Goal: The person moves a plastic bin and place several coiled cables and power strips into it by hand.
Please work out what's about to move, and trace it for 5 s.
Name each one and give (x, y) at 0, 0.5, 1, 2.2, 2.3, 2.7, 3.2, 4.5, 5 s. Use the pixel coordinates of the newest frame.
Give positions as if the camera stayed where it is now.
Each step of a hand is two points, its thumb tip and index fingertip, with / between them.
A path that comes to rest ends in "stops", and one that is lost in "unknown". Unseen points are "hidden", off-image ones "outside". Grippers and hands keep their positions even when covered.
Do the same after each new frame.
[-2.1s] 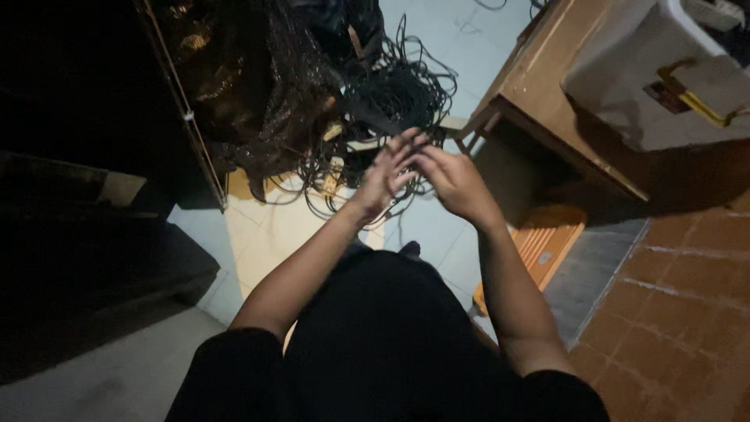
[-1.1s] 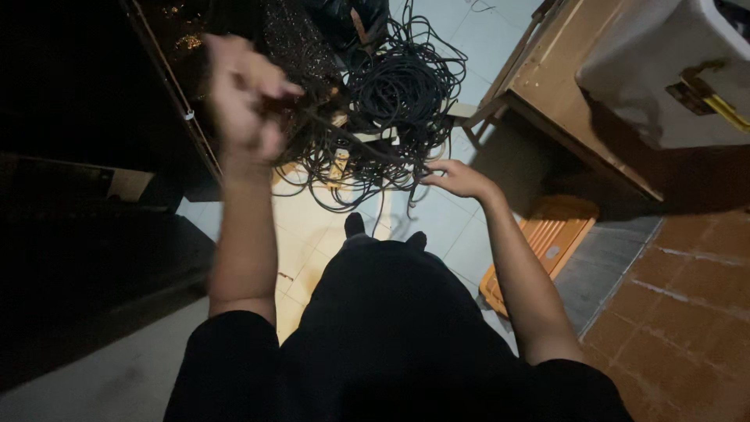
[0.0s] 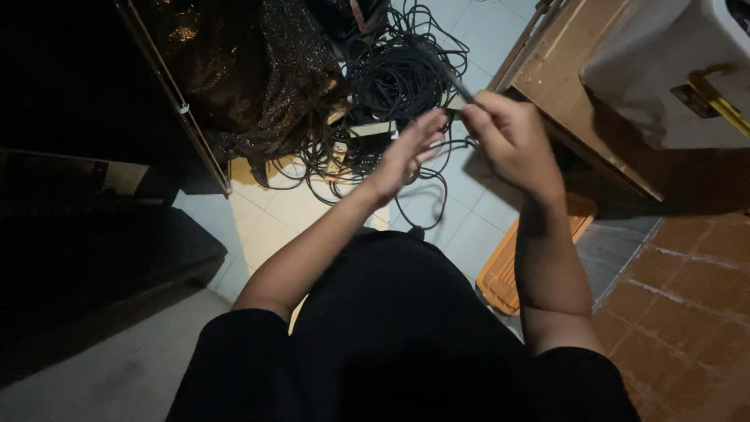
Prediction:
black extension cord with power strip: (457, 91) (450, 124) (396, 103) (521, 139) (522, 144) (549, 154) (413, 72) (397, 184) (365, 120)
left hand: (418, 131)/(431, 103) (444, 119)/(457, 119) (353, 92)/(412, 94) (416, 202)/(415, 196) (411, 211)/(410, 206) (390, 205)/(389, 203) (405, 232)/(382, 247) (390, 223)/(369, 234) (392, 117)/(387, 148)
right hand: (468, 109)/(466, 126) (467, 105)/(459, 119) (449, 141)/(445, 156) (614, 42)/(575, 78) (612, 61)/(577, 108) (670, 59)/(616, 93) (503, 66)/(518, 75) (431, 153)/(424, 147) (421, 179)/(423, 165)

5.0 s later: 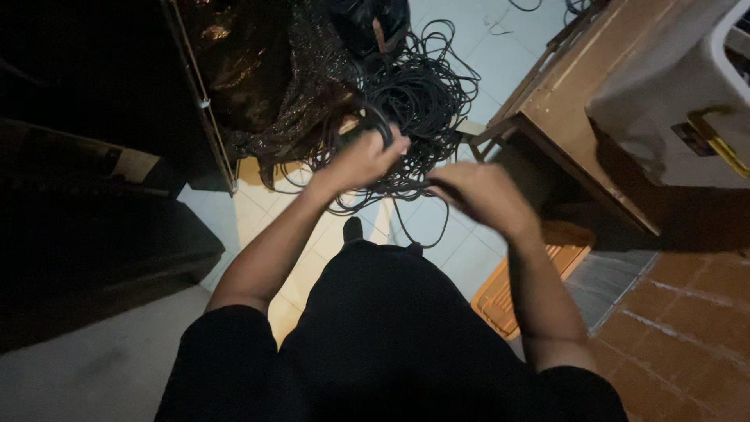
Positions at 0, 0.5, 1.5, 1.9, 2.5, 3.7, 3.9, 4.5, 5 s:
black extension cord with power strip: (381, 131) (336, 118) (345, 109) (406, 208) (398, 189) (424, 199) (391, 160) (359, 103) (403, 148)
left hand: (407, 131)/(399, 160) (348, 90)/(354, 115) (389, 123)/(384, 120) (393, 240)/(384, 239) (393, 166)/(413, 193) (410, 201)/(417, 218) (396, 157)/(404, 166) (393, 125)/(376, 134) (402, 152)/(406, 157)
right hand: (430, 193)/(432, 180) (404, 191)/(404, 193) (403, 207)/(410, 203) (438, 171)/(438, 171) (433, 182)/(439, 176) (448, 149)/(439, 147) (420, 176)/(413, 175) (464, 171)/(460, 162) (445, 146)/(440, 156)

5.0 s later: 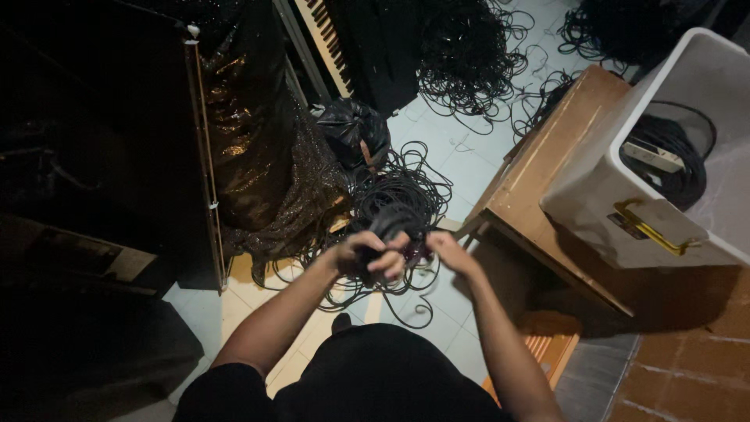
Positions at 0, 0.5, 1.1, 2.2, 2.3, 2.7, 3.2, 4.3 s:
black extension cord with power strip: (384, 240) (341, 194) (373, 237) (389, 271) (392, 274) (319, 183) (391, 266) (357, 212)
left hand: (381, 243)/(385, 247) (372, 206)/(367, 212) (365, 247)/(386, 247) (420, 278)/(417, 288) (416, 277)/(422, 287) (334, 183)/(336, 167) (392, 241)/(410, 273) (383, 222)/(378, 236)
right hand: (423, 239)/(419, 248) (402, 268)/(402, 263) (404, 256)/(402, 260) (420, 227)/(416, 228) (422, 228)/(419, 231) (401, 274)/(401, 280) (424, 236)/(427, 223) (432, 215)/(437, 207)

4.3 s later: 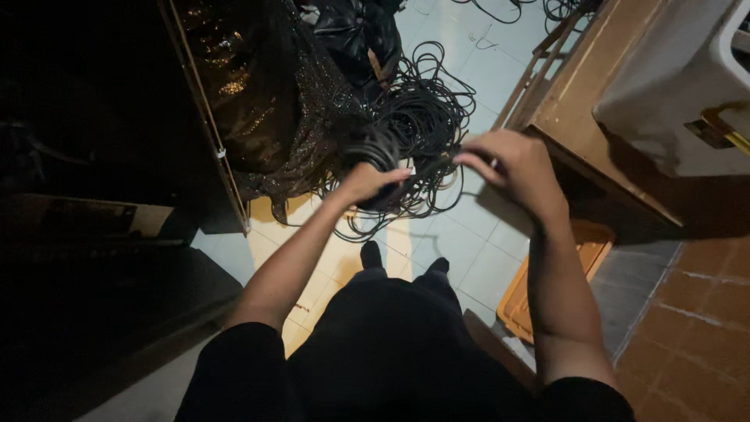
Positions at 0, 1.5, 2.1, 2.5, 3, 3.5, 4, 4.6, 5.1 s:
black extension cord with power strip: (373, 162) (428, 201) (405, 166) (346, 102) (418, 206) (413, 196) (335, 144) (437, 227) (376, 168)
left hand: (402, 168)/(396, 183) (426, 178)/(449, 196) (363, 123)/(428, 148) (327, 87)/(362, 79) (422, 170)/(444, 194) (393, 177)/(438, 193) (334, 135)/(349, 119) (426, 217)/(460, 241) (321, 170)/(381, 162)
right hand: (462, 162)/(467, 151) (472, 163)/(473, 152) (455, 164)/(446, 171) (441, 205)/(438, 195) (451, 202)/(453, 187) (447, 183)/(438, 186) (434, 239)/(429, 226) (459, 188)/(462, 173) (428, 206)/(428, 201)

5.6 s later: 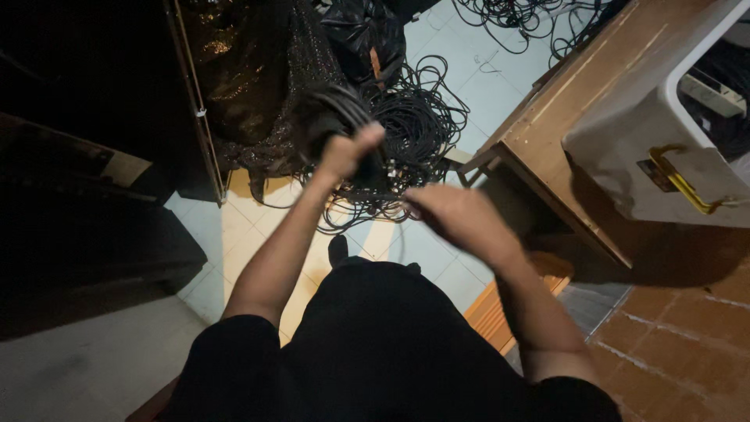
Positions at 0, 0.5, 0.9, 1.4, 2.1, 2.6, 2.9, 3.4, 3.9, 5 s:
black extension cord with power strip: (342, 131) (399, 214) (361, 160) (300, 99) (398, 186) (291, 111) (348, 140) (410, 195) (313, 112) (386, 203)
left hand: (369, 131)/(372, 145) (418, 220)/(422, 235) (306, 177)/(377, 178) (338, 100)/(338, 110) (378, 178)/(419, 195) (279, 97)/(310, 95) (377, 139)/(380, 156) (397, 174)/(435, 196) (275, 109)/(332, 96) (353, 163)/(404, 196)
right hand: (411, 211)/(407, 197) (434, 189)/(442, 171) (426, 176)/(415, 196) (423, 227)/(423, 222) (427, 172)/(419, 179) (400, 227)/(398, 211) (416, 205)/(416, 193) (426, 111)/(429, 127) (403, 200)/(407, 204) (511, 49)/(508, 53)

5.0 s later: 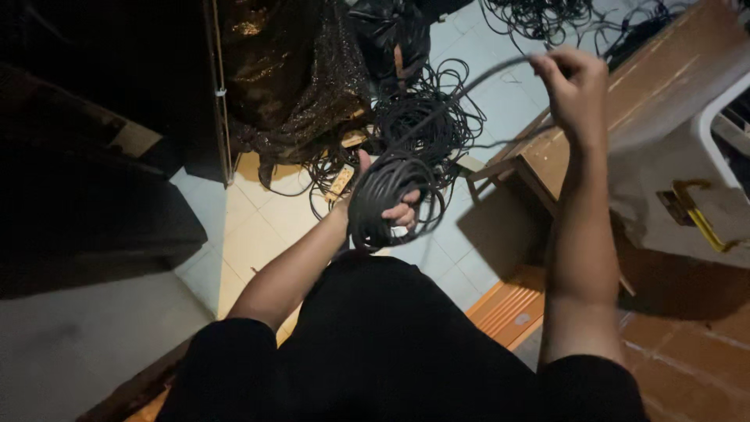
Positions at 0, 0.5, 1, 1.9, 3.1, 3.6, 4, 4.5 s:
black extension cord with power strip: (393, 202) (397, 146) (365, 116) (408, 199) (413, 165) (416, 184) (361, 91) (333, 74)
left hand: (363, 158)/(411, 196) (364, 147)/(418, 146) (401, 106)/(410, 110) (394, 191)/(432, 207) (418, 156)/(423, 182) (373, 198)/(435, 216) (348, 94)/(384, 78) (380, 111)/(373, 113)
right hand: (537, 59)/(534, 63) (442, 160)/(439, 165) (433, 217)/(426, 199) (449, 155)/(432, 164) (445, 173)/(459, 151) (462, 182)/(458, 176) (413, 183)/(413, 180) (457, 211)/(462, 199)

